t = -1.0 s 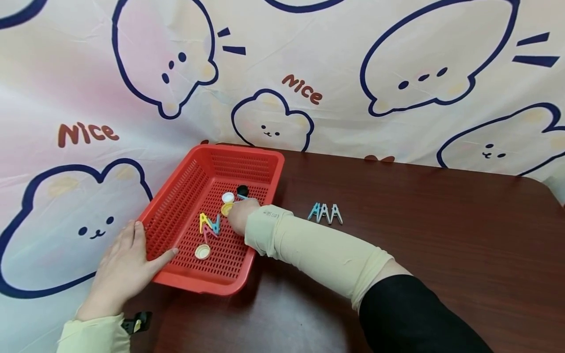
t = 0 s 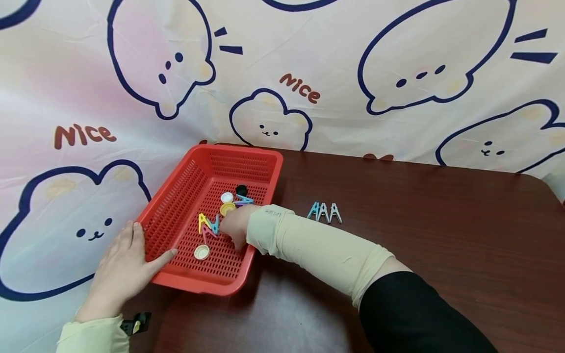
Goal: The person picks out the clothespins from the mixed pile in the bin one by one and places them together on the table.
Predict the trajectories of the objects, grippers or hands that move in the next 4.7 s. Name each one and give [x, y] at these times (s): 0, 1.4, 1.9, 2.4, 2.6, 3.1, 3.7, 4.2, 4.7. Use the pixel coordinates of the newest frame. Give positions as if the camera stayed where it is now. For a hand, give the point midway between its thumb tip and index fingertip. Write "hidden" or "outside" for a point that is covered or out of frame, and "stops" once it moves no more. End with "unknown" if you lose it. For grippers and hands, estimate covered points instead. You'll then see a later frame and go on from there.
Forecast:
yellow clothespin: hidden [209, 202] [237, 194] [272, 174] [291, 169] [321, 177] [344, 188] [364, 199] [365, 204]
right hand: [229, 244] [201, 187] [229, 180] [266, 165] [284, 161] [316, 168] [338, 178] [359, 190] [358, 196]

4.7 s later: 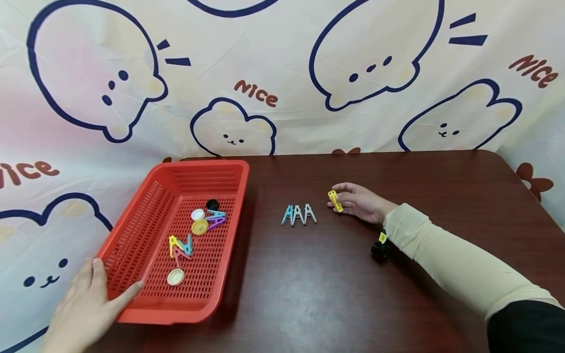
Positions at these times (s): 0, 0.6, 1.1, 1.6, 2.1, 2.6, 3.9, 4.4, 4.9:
yellow clothespin: [335, 201] [327, 200] [335, 199] [325, 204] [329, 208] [330, 206] [318, 211] stops
right hand: [328, 193] [323, 198] [330, 193] [323, 203] [337, 194] [322, 197] [300, 189] [191, 201] [143, 218]

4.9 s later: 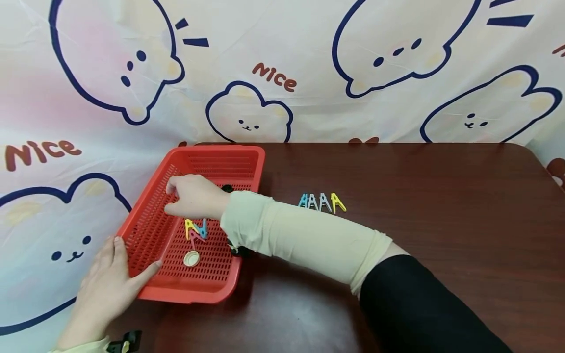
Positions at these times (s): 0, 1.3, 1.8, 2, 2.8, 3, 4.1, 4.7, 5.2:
yellow clothespin: [191, 227] hidden hidden [176, 231] [181, 200] [196, 197] [332, 175] [362, 186] [358, 196]
right hand: [162, 202] [173, 232] [172, 228] [158, 222] [169, 189] [185, 184] [324, 163] [354, 174] [350, 185]

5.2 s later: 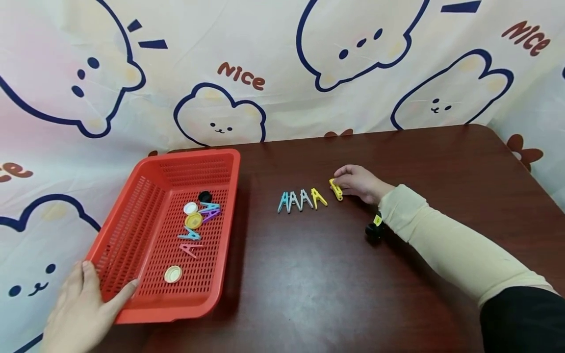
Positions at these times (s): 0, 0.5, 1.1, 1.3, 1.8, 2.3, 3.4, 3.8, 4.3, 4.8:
yellow clothespin: [335, 189] [331, 193] [326, 196] [325, 196] [328, 196] [328, 195] [323, 198] stops
right hand: [327, 179] [322, 183] [319, 185] [319, 188] [325, 191] [325, 193] [289, 178] [236, 181] [178, 208] [154, 243]

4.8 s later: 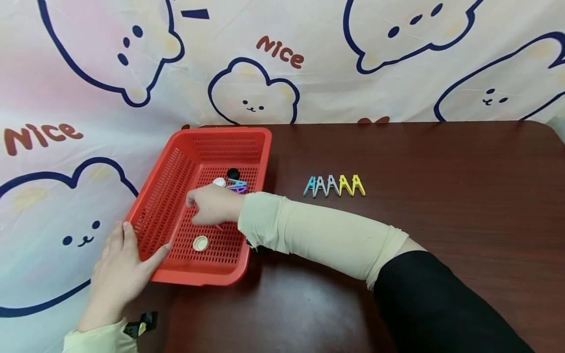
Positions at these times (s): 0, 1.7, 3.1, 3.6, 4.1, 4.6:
pink clothespin: [218, 226] hidden [199, 223] [220, 200] [281, 190] [319, 210]
right hand: [187, 216] [220, 234] [180, 212] [205, 186] [267, 176] [304, 200]

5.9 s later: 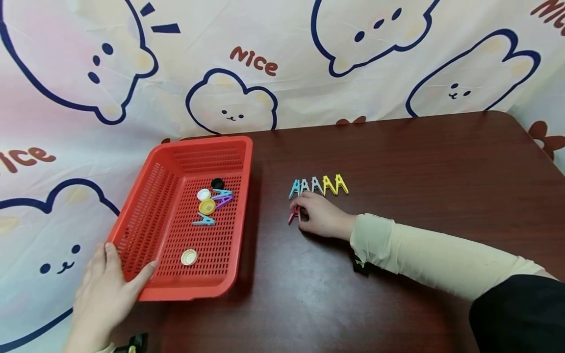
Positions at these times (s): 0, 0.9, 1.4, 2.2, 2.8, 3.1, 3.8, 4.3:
right hand: [290, 217] [262, 198] [213, 203] [161, 203] [168, 219] [176, 220] unknown

